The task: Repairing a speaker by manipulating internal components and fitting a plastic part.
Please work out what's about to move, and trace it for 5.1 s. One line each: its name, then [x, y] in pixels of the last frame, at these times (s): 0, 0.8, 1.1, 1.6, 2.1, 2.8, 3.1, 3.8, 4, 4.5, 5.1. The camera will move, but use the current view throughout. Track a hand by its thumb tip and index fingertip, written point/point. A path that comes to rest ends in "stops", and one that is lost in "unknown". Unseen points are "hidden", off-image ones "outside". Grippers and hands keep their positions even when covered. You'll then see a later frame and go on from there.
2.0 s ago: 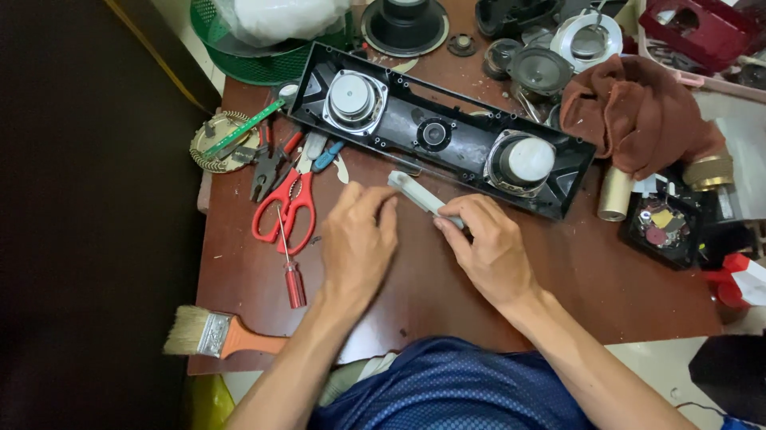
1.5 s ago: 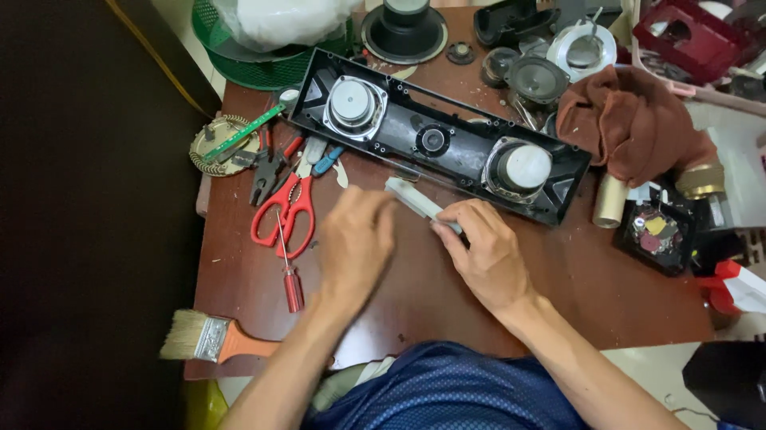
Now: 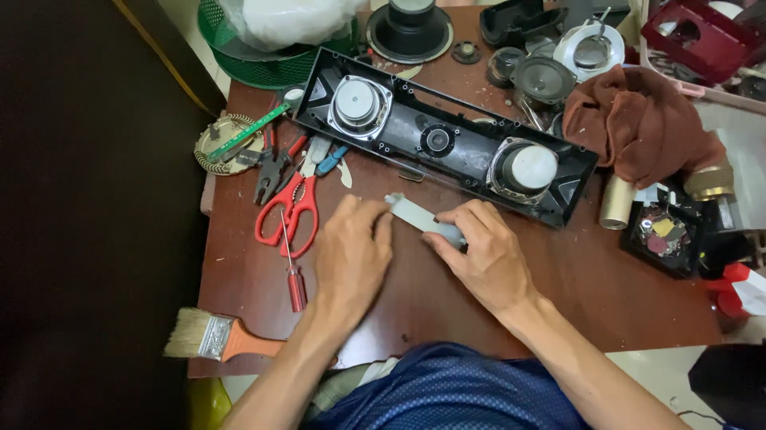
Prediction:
metal tweezers: [397, 233] [376, 228] hidden hidden hidden hidden [384, 229] [388, 235] [382, 232] [368, 225] [386, 228]
left hand: [387, 217]/[388, 213] [387, 235]/[389, 227] [393, 242]/[397, 236] [385, 236]/[389, 228] [433, 253]/[436, 246] [433, 247]/[436, 240] [401, 233]/[406, 226] [403, 237]/[406, 229] [406, 246]/[408, 238] [380, 226]/[384, 219] [395, 233]/[401, 226]
right hand: [429, 233]/[440, 221] [428, 230]/[439, 219] [428, 231]/[439, 221] [428, 230]/[439, 220] [444, 238]/[452, 222] [441, 240]/[453, 222] [455, 225]/[454, 233] [444, 238]/[457, 233] [446, 238]/[461, 233] [451, 232]/[463, 227] [450, 234]/[463, 222]

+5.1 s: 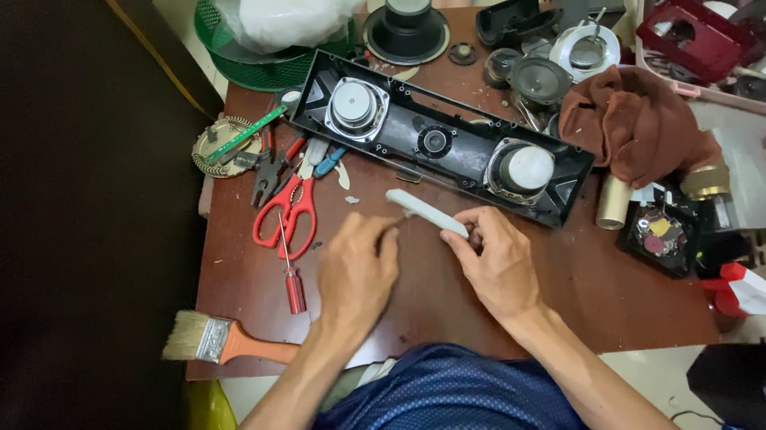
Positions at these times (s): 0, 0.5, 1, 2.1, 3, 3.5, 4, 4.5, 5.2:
metal tweezers: [383, 229] [378, 213] hidden hidden [387, 212] [402, 200] [400, 188] [398, 186] [405, 195]
left hand: [392, 234]/[397, 227] [392, 215]/[394, 208] [392, 217]/[396, 212] [427, 233]/[431, 226] [401, 216]/[404, 210] [406, 182]/[413, 178] [415, 187]/[417, 182] [401, 178]/[414, 177] [415, 192]/[425, 188]
right hand: [447, 234]/[460, 223] [448, 232]/[462, 222] [448, 235]/[460, 223] [445, 226]/[451, 208] [441, 227]/[444, 200] [443, 219]/[448, 214] [444, 211]/[456, 211] [454, 212]/[454, 191] [449, 214]/[456, 205]

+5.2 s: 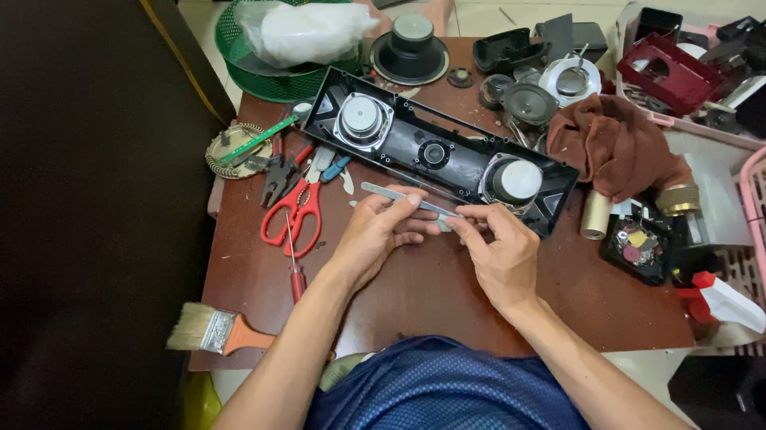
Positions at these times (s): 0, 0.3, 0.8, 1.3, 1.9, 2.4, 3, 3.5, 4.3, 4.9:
light grey notched plastic strip: [433, 222] [433, 222] [433, 222] [417, 212] [415, 210] [411, 198] [417, 226] [420, 220] stops
metal tweezers: [409, 199] [410, 201] [376, 199] [372, 212] [361, 205] [372, 210] [346, 218] [406, 241] [365, 225] [416, 248]
left hand: [419, 196]/[428, 194] [424, 199]/[433, 200] [390, 197]/[393, 194] [388, 209]/[389, 208] [373, 201]/[376, 200] [386, 208]/[389, 209] [366, 211]/[370, 211] [421, 239]/[424, 238] [375, 222]/[378, 218] [431, 246]/[437, 244]
right hand: [449, 218]/[457, 210] [449, 222]/[457, 216] [447, 226]/[468, 207] [444, 228]/[445, 215] [433, 237]/[439, 224] [434, 232]/[442, 218] [447, 236]/[442, 233] [434, 242]/[445, 225] stops

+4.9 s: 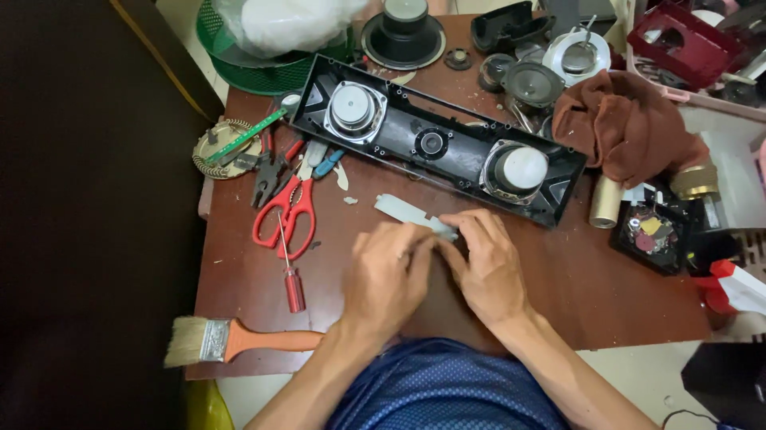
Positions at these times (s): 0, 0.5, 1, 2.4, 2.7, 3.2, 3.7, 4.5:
light grey notched plastic strip: [415, 216] [400, 208] [387, 204] [458, 194] [458, 194] [457, 197] [425, 224] [421, 227]
metal tweezers: [413, 247] [391, 217] [382, 224] [326, 202] [389, 226] [345, 193] [397, 250] [402, 256]
red-handled screwdriver: [291, 276] [291, 276] [291, 276] [274, 276] [275, 268] stops
left hand: [429, 244]/[434, 242] [400, 217]/[403, 211] [400, 218]/[401, 219] [339, 196]/[341, 197] [405, 223]/[408, 220] [359, 184]/[356, 182] [418, 248]/[418, 242] [420, 257]/[422, 252]
right hand: [437, 240]/[443, 221] [442, 241]/[459, 203] [408, 237]/[418, 209] [471, 235]/[488, 222] [474, 236]/[488, 222] [473, 238]/[489, 224] [447, 252]/[460, 233] [441, 253]/[452, 238]

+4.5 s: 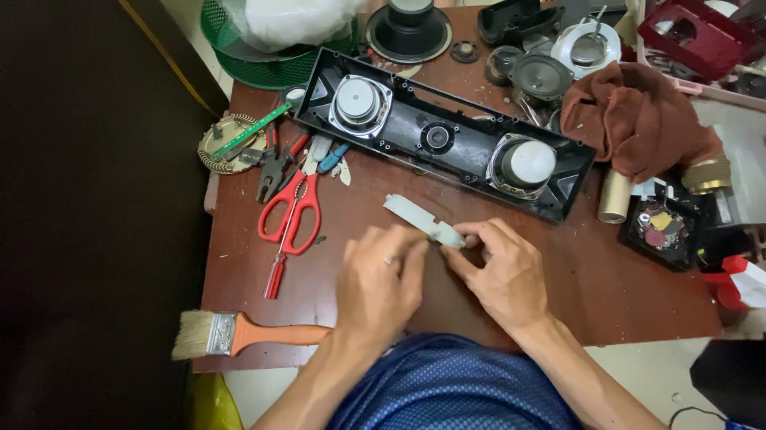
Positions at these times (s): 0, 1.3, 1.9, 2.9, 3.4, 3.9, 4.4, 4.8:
metal tweezers: [406, 251] [355, 217] stops
small piece of sandpaper: hidden hidden hidden [387, 182] [407, 206] hidden hidden hidden
left hand: [425, 251]/[426, 246] [371, 214]/[378, 217] [339, 224]/[367, 216] [379, 192]/[373, 192] [405, 223]/[412, 221] [407, 226]/[414, 224] [405, 229]/[414, 227] [395, 222]/[399, 209]
right hand: [445, 248]/[456, 232] [447, 250]/[459, 231] [466, 252]/[467, 225] [451, 255]/[458, 228] [441, 244]/[449, 224] stops

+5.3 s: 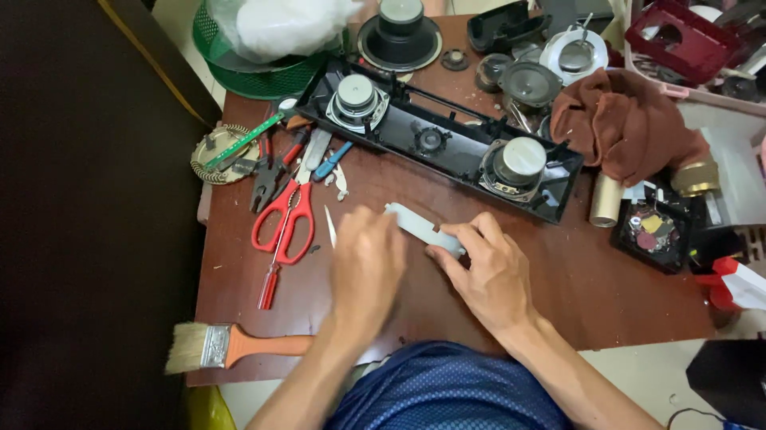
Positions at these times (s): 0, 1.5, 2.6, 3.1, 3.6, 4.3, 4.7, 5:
light grey notched plastic strip: [425, 231] [398, 204] [398, 204] [397, 201] [410, 234] [409, 225] [423, 217] [416, 223]
left hand: [393, 229]/[396, 221] [391, 215]/[400, 211] [367, 206]/[378, 200] [408, 237]/[415, 230] [371, 230]/[380, 223] [383, 231]/[388, 224] [382, 211]/[387, 203] [382, 208]/[390, 198]
right hand: [432, 252]/[443, 233] [427, 248]/[436, 220] [424, 235]/[432, 217] [423, 234]/[431, 215] [417, 250]/[420, 210] [402, 237]/[410, 217] [433, 246]/[444, 228] [424, 236]/[428, 230]

